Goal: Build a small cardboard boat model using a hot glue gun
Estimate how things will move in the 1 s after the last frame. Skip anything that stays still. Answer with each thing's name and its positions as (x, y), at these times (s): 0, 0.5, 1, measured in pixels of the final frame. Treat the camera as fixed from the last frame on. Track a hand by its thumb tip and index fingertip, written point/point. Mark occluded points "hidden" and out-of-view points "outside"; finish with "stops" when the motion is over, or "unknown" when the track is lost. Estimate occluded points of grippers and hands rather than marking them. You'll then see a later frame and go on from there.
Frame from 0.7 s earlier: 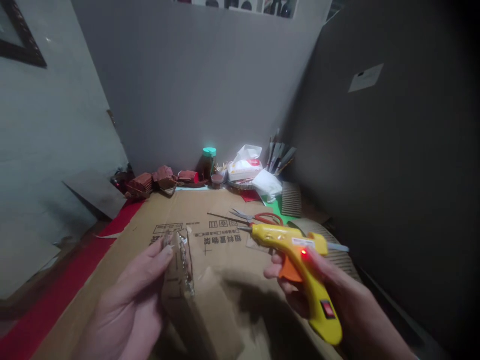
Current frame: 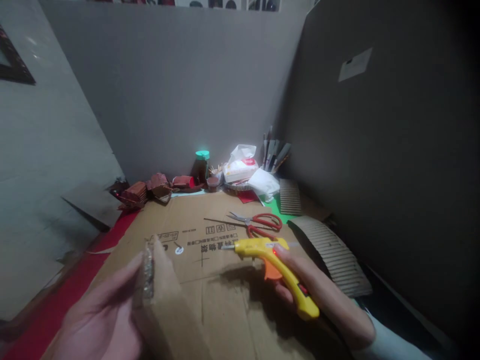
yellow hot glue gun: (275, 260) (263, 269) (257, 257)
cardboard boat hull: (165, 305) (173, 307) (181, 307)
left hand: (147, 266)/(153, 245) (177, 294)/(175, 258) (176, 278)/(187, 258)
right hand: (273, 241)/(274, 284) (266, 271)/(283, 292) (211, 261)/(215, 291)

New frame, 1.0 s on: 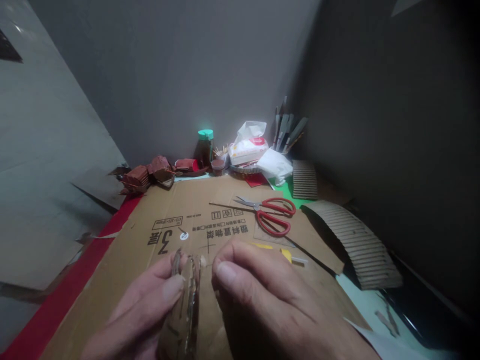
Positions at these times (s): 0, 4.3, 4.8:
cardboard boat hull: (184, 305) outside outside
right hand: (217, 257)/(223, 293) outside outside

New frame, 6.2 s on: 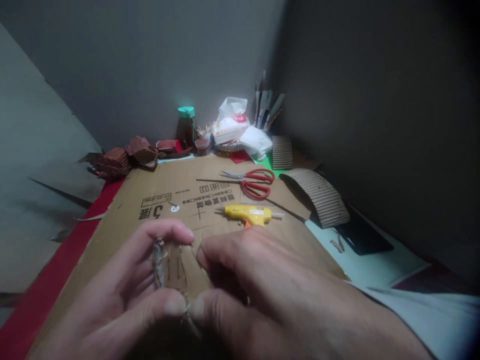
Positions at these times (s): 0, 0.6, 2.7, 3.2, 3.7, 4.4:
cardboard boat hull: (180, 280) (181, 280) (171, 341) hidden hidden (147, 311)
right hand: (195, 337)/(233, 320) (202, 313)/(227, 318) unknown

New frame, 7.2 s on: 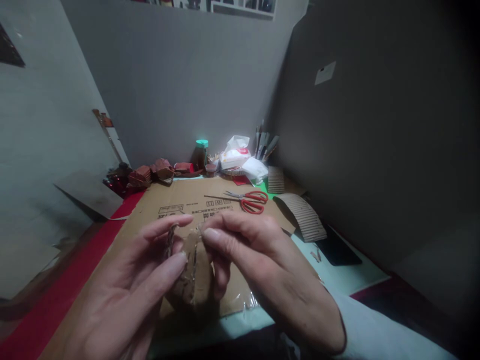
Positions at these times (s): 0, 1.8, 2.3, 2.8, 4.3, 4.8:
cardboard boat hull: (191, 272) hidden (139, 263) hidden (198, 221) (201, 223)
right hand: (207, 231)/(208, 264) (243, 144)/(221, 149) (204, 193)/(217, 214) (204, 193)/(201, 202) (199, 208)/(205, 213) (204, 209)/(209, 214)

